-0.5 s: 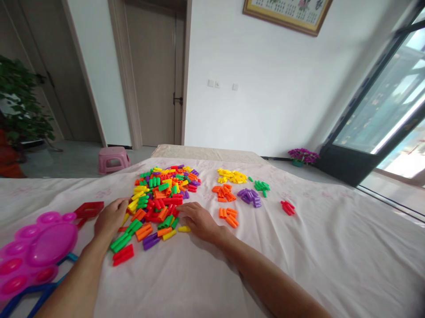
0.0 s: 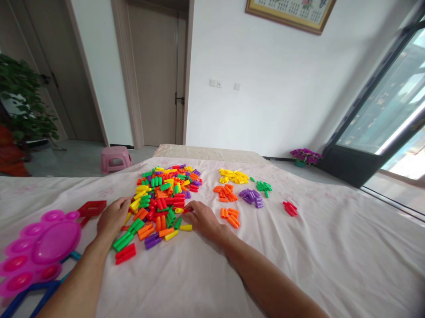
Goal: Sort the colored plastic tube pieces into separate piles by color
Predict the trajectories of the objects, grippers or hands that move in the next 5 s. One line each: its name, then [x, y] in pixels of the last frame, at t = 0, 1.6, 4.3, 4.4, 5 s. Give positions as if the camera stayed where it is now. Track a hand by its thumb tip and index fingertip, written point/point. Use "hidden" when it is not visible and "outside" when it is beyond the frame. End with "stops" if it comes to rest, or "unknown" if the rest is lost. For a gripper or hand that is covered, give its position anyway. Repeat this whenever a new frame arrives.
yellow single tube piece: [179, 210] [193, 209] [191, 213] stops
red tube piece: [187, 210] hidden [285, 203] stops
red tube piece: hidden hidden [180, 199] [180, 199] [189, 195]
right hand: [187, 214]/[186, 212] [193, 211]/[196, 213] [195, 199]/[191, 193] [181, 200]/[180, 193] [189, 199]/[189, 193]

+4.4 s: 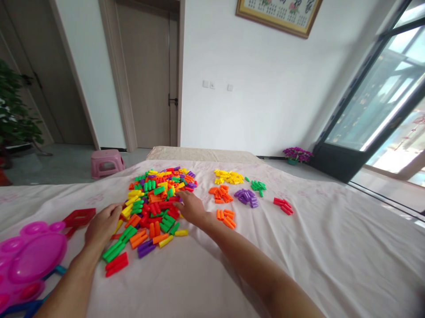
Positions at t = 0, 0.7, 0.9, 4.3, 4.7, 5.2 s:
red tube piece: [175, 203] [184, 198] [184, 198] hidden hidden hidden
right hand: [175, 204]/[175, 196] [183, 203]/[184, 197] [182, 202]/[184, 201] [262, 187]/[261, 182] [199, 211]/[193, 204] [192, 215]/[189, 213]

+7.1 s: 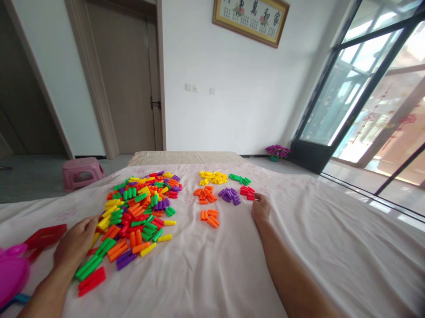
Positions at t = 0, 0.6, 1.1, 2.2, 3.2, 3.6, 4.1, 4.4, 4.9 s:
red tube piece: [158, 223] [158, 223] [158, 221] [243, 194] [250, 197] [250, 197] hidden hidden hidden
orange double tube piece: [141, 247] [141, 247] [141, 247] [141, 247] [141, 247] [141, 247] [141, 247] [143, 241] [207, 202]
right hand: [256, 203]/[253, 194] [216, 201]/[208, 198] [157, 226]/[160, 221] [245, 198]/[241, 193] [198, 217]/[199, 209] [202, 216]/[198, 212] [141, 251]/[145, 244] [140, 244]/[147, 242] [209, 205]/[209, 205]

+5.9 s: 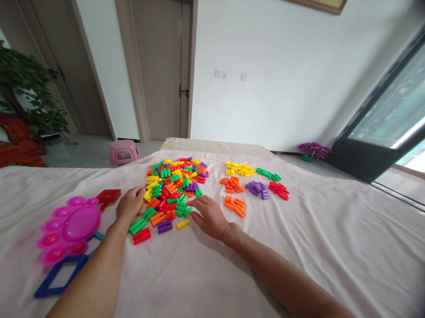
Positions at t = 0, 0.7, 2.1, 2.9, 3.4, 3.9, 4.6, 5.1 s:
orange double tube piece: [171, 215] [222, 180] [225, 182] hidden hidden hidden hidden hidden
green tube piece: [181, 210] [181, 210] [186, 199] [195, 189] [206, 181] [269, 177] stops
left hand: [144, 189]/[145, 190] [144, 189]/[145, 190] [144, 190]/[145, 190] [173, 193]/[173, 183] [177, 194]/[177, 190] [141, 189]/[141, 188] stops
right hand: [190, 214]/[186, 208] [225, 179]/[223, 177] [188, 204]/[188, 199] [195, 192]/[195, 189] [206, 183]/[206, 181] [268, 174]/[268, 174] [270, 184]/[272, 183] [273, 189]/[275, 187]

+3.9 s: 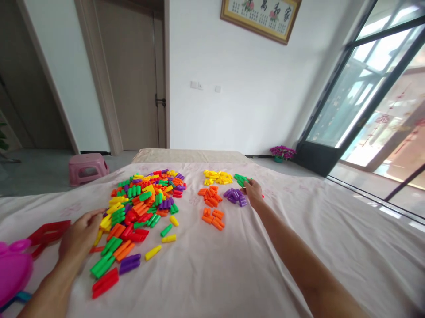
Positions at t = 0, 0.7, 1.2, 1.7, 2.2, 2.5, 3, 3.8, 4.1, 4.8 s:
green single tube piece: [166, 231] [166, 231] [166, 231] [166, 231] [166, 231] [164, 230] [232, 180] [238, 188] stops
green double tube piece: [174, 209] [174, 209] [174, 209] [174, 209] [174, 209] [174, 209] [174, 209] [174, 209] [174, 208] [244, 179]
right hand: [243, 180]/[243, 180] [247, 189]/[249, 188] [250, 193]/[251, 191] [252, 186]/[253, 184] [173, 227]/[166, 226] [165, 232]/[163, 230] [232, 183]/[231, 180] [174, 209]/[177, 205] [176, 212]/[175, 206] [243, 182]/[244, 176]

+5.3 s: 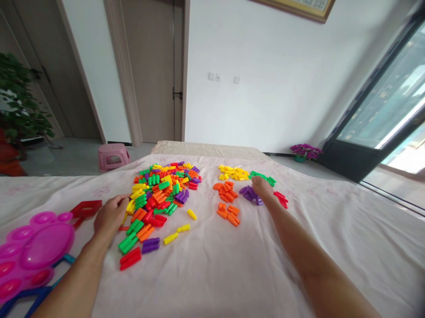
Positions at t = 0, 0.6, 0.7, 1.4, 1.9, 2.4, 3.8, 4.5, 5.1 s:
purple tube piece: [183, 196] [183, 196] [183, 196] [232, 187] [250, 202] [252, 207] stops
orange double tube piece: [145, 232] [145, 232] [145, 232] [145, 232] [145, 232] [145, 232] [142, 234] [203, 208] [222, 215]
right hand: [253, 179]/[252, 182] [202, 195]/[200, 191] [191, 199]/[191, 192] [233, 191]/[229, 185] [252, 202]/[246, 198] [200, 222]/[194, 220] [150, 240]/[146, 235] [202, 215]/[202, 209] [219, 216]/[216, 212]

